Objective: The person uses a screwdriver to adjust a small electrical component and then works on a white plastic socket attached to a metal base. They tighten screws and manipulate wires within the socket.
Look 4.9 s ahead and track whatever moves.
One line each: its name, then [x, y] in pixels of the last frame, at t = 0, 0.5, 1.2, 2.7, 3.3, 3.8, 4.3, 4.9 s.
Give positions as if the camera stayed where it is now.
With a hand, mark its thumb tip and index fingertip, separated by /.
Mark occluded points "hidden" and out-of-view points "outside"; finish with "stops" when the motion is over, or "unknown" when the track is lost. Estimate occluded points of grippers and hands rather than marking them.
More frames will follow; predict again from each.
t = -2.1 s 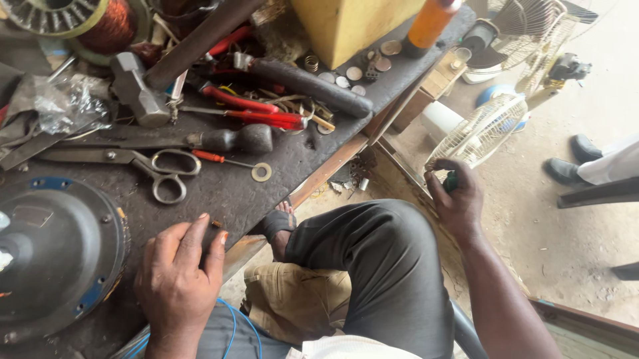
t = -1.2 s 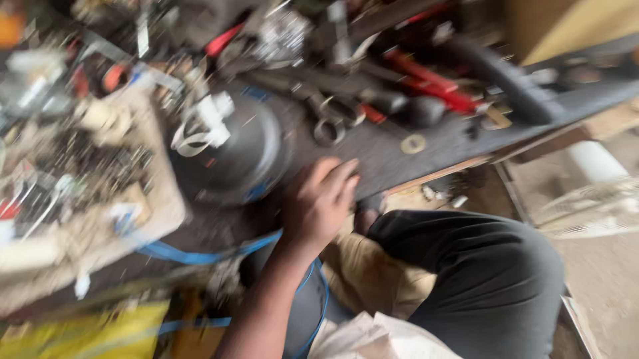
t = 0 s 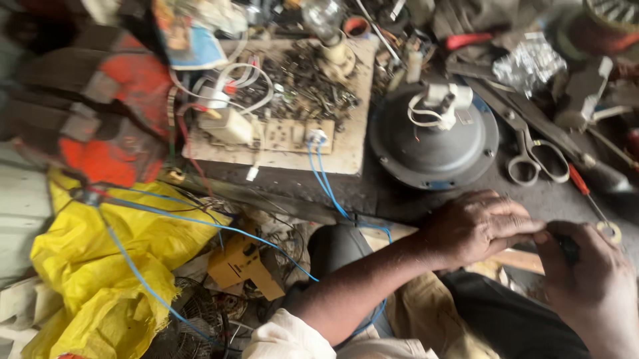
green-handled screwdriver: [566, 245] [605, 248] outside outside outside hidden hidden hidden
round gray fan motor with white connector and capacitor: [433, 136] [433, 136] [433, 136] [456, 208] [487, 202] [483, 198] [485, 192] [487, 191]
left hand: [519, 242]/[540, 225] [477, 245]/[477, 240] [314, 92]/[319, 92] [484, 136]/[470, 130] [494, 190]/[482, 153] [488, 200]/[489, 193] [491, 194]/[491, 190] [484, 191]/[483, 185]
right hand: [541, 242]/[552, 234] [570, 235]/[587, 222] [621, 187]/outside [547, 246]/[562, 236] [573, 243]/[573, 235] [558, 248]/[566, 239] [535, 240]/[574, 220] [522, 218]/[561, 208]

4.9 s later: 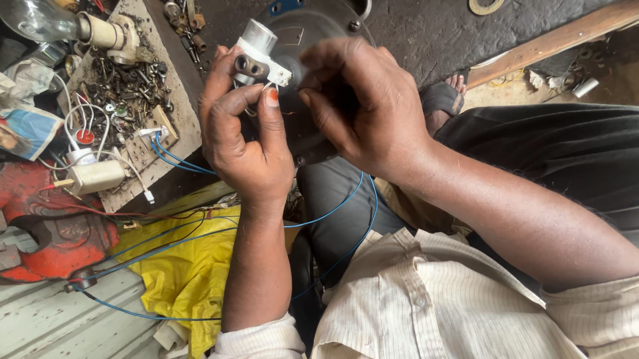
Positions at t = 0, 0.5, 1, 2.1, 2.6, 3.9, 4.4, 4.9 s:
round gray fan motor with white connector and capacitor: [300, 80] [299, 82] [298, 84] [304, 96] [300, 91] [313, 95] stops
left hand: [273, 92]/[262, 89] [275, 92]/[264, 89] [271, 95]/[260, 92] [278, 99]/[265, 98] [276, 97]/[259, 94] [286, 100]/[269, 100] stops
right hand: [311, 96]/[315, 64] [317, 95]/[295, 64] [299, 89]/[310, 35] [294, 95]/[305, 53] [290, 88]/[290, 55] [301, 96]/[295, 66] outside [492, 133]/[511, 110]

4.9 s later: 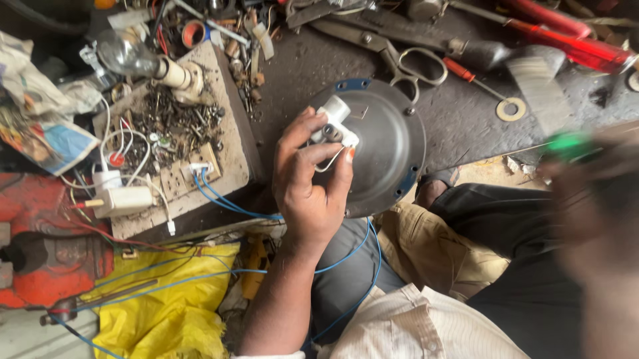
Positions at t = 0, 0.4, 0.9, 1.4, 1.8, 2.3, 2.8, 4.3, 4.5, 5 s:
green-handled screwdriver: [562, 143] [417, 193] [417, 187] [415, 189] [417, 189] [414, 188] [408, 188] [408, 191] [409, 192] [406, 184]
right hand: [506, 197]/[522, 180] [418, 217]/[423, 192] [422, 215]/[416, 193] [421, 216]/[412, 194] [422, 213]/[412, 194] [425, 220]/[407, 194] [414, 221]/[402, 187] [405, 196]/[416, 181] [402, 198]/[415, 179] [406, 203]/[404, 181]

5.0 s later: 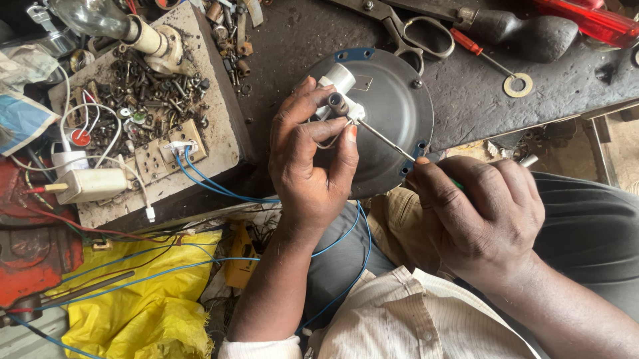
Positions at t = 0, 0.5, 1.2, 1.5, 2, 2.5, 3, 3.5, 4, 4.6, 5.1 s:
right hand: [415, 184]/[417, 159] [415, 176]/[425, 156] [411, 171]/[424, 153] [409, 181]/[420, 159] [416, 184]/[408, 160] [420, 164]/[425, 150] [418, 188]/[422, 155] [416, 196]/[409, 169] [411, 197]/[410, 156] [424, 201]/[408, 162] [429, 202]/[412, 161]

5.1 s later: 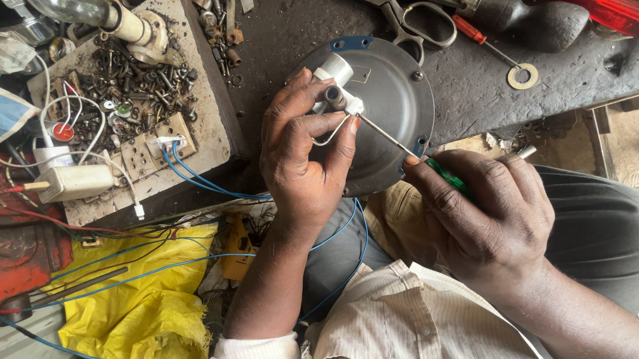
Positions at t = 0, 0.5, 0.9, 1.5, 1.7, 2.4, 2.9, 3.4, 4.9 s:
right hand: [428, 198]/[411, 157] [428, 205]/[409, 157] [429, 202]/[409, 155] [428, 197]/[405, 151] [424, 196]/[406, 148] [414, 174]/[436, 152] [407, 180]/[441, 144] [412, 165]/[439, 142] [423, 164]/[444, 142]

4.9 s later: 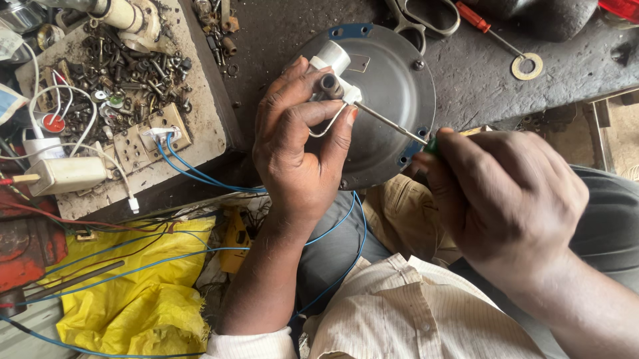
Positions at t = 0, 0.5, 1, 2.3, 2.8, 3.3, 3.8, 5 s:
green-handled screwdriver: [428, 146] [432, 140] [426, 149] [421, 151] [420, 155] [419, 153] [412, 150] [410, 150]
left hand: [352, 110]/[337, 109] [351, 112]/[337, 108] [352, 112]/[337, 108] [359, 116]/[333, 105] [360, 111]/[333, 105] [362, 111]/[323, 90] [357, 112]/[328, 69] [357, 109]/[326, 74]
right hand: [423, 157]/[444, 134] [426, 154]/[448, 130] [422, 164]/[438, 136] [417, 183]/[423, 144] [416, 193]/[418, 153] [416, 178]/[408, 145] [419, 176]/[395, 142] [411, 159]/[409, 136]

